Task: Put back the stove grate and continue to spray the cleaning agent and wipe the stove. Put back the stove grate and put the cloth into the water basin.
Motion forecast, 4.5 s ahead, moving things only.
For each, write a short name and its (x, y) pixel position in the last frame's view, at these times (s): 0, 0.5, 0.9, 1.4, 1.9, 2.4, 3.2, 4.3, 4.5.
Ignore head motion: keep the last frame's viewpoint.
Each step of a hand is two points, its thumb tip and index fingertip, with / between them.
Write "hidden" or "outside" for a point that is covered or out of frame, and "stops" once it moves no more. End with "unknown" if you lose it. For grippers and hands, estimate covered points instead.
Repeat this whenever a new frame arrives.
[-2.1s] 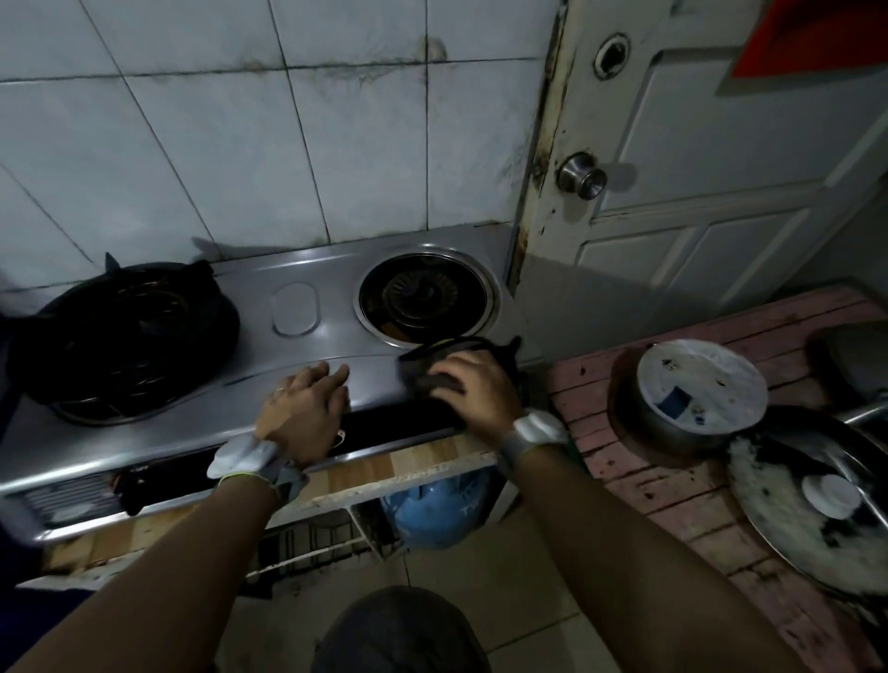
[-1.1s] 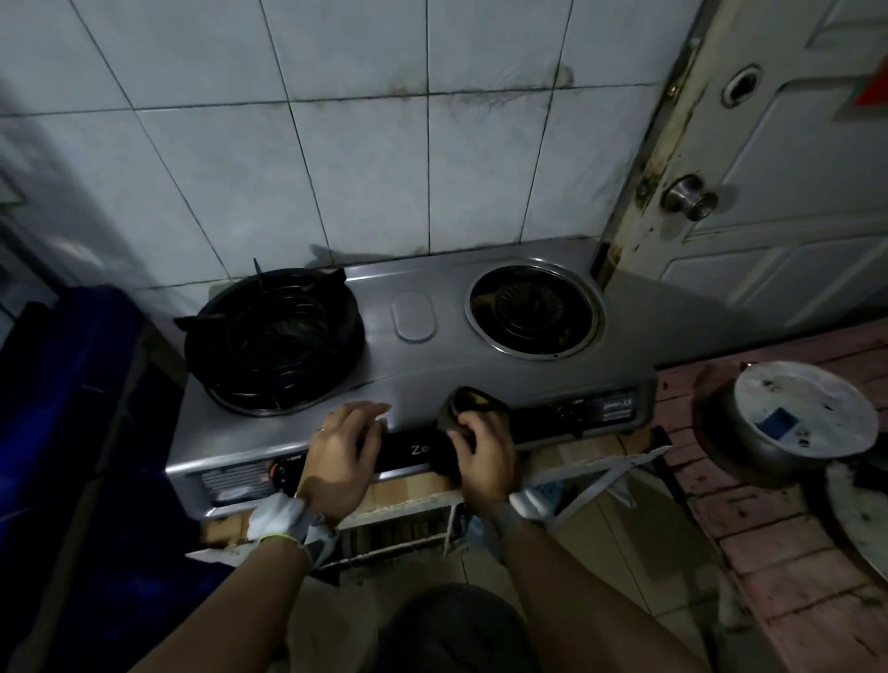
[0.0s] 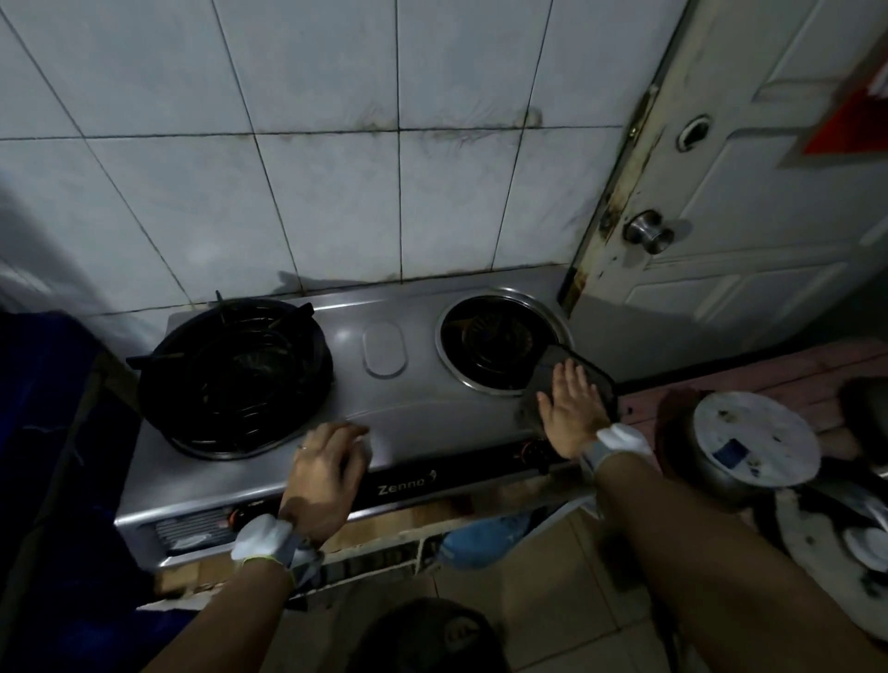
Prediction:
dark gray cloth: (569, 382) (441, 408) (340, 441) (407, 429) (407, 429) (407, 429) (407, 429) (373, 413) (363, 399)
black round stove grate: (233, 370) (233, 370) (233, 370) (240, 372) (273, 347) (497, 327) (488, 353) (493, 345) (493, 345)
left hand: (360, 448)/(366, 434) (310, 453)/(321, 440) (167, 486)/(175, 472) (126, 372)/(124, 340) (170, 347)/(177, 345) (435, 331)/(438, 327) (442, 358)/(443, 350) (406, 431)/(395, 407) (400, 393)/(376, 370)
right hand: (541, 392)/(561, 365) (424, 433)/(429, 399) (312, 465)/(309, 430) (277, 392)/(291, 373) (343, 338)/(345, 337) (572, 315)/(568, 325) (566, 332)/(564, 332) (440, 397)/(434, 394) (430, 403)/(421, 399)

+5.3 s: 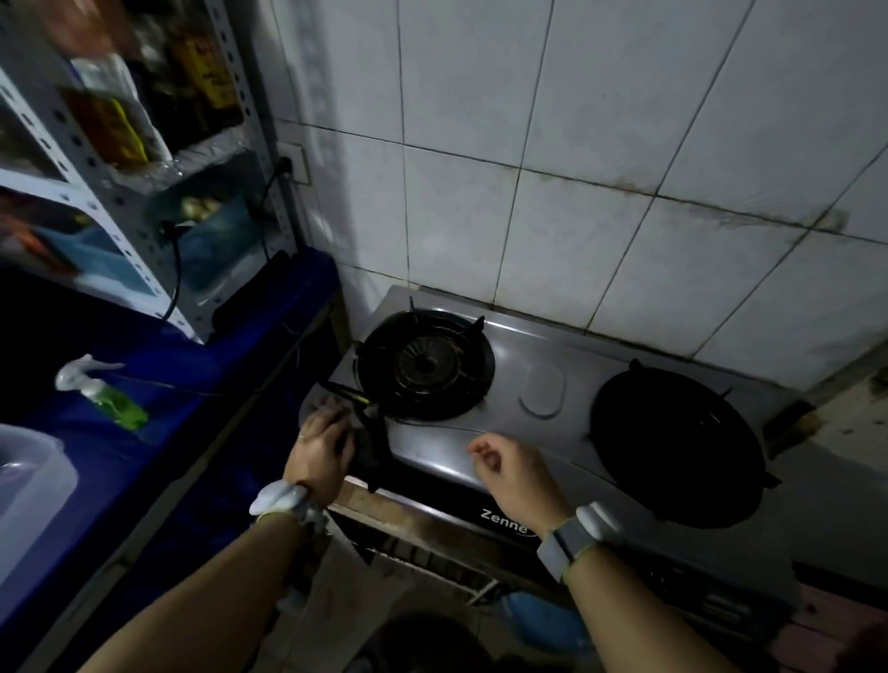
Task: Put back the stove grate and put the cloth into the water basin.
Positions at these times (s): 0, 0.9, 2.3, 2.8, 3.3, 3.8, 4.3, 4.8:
dark gray cloth: (344, 427) (185, 456) (104, 427) (27, 422) (36, 441) (107, 490) outside outside
left hand: (351, 436)/(347, 428) (160, 426)/(158, 439) (88, 372)/(65, 335) outside outside (102, 439)/(88, 441) outside outside
right hand: (476, 461)/(469, 453) (195, 437)/(207, 419) (117, 358)/(94, 338) (52, 435)/(70, 404) (187, 441)/(191, 448) (128, 414)/(115, 428) outside outside

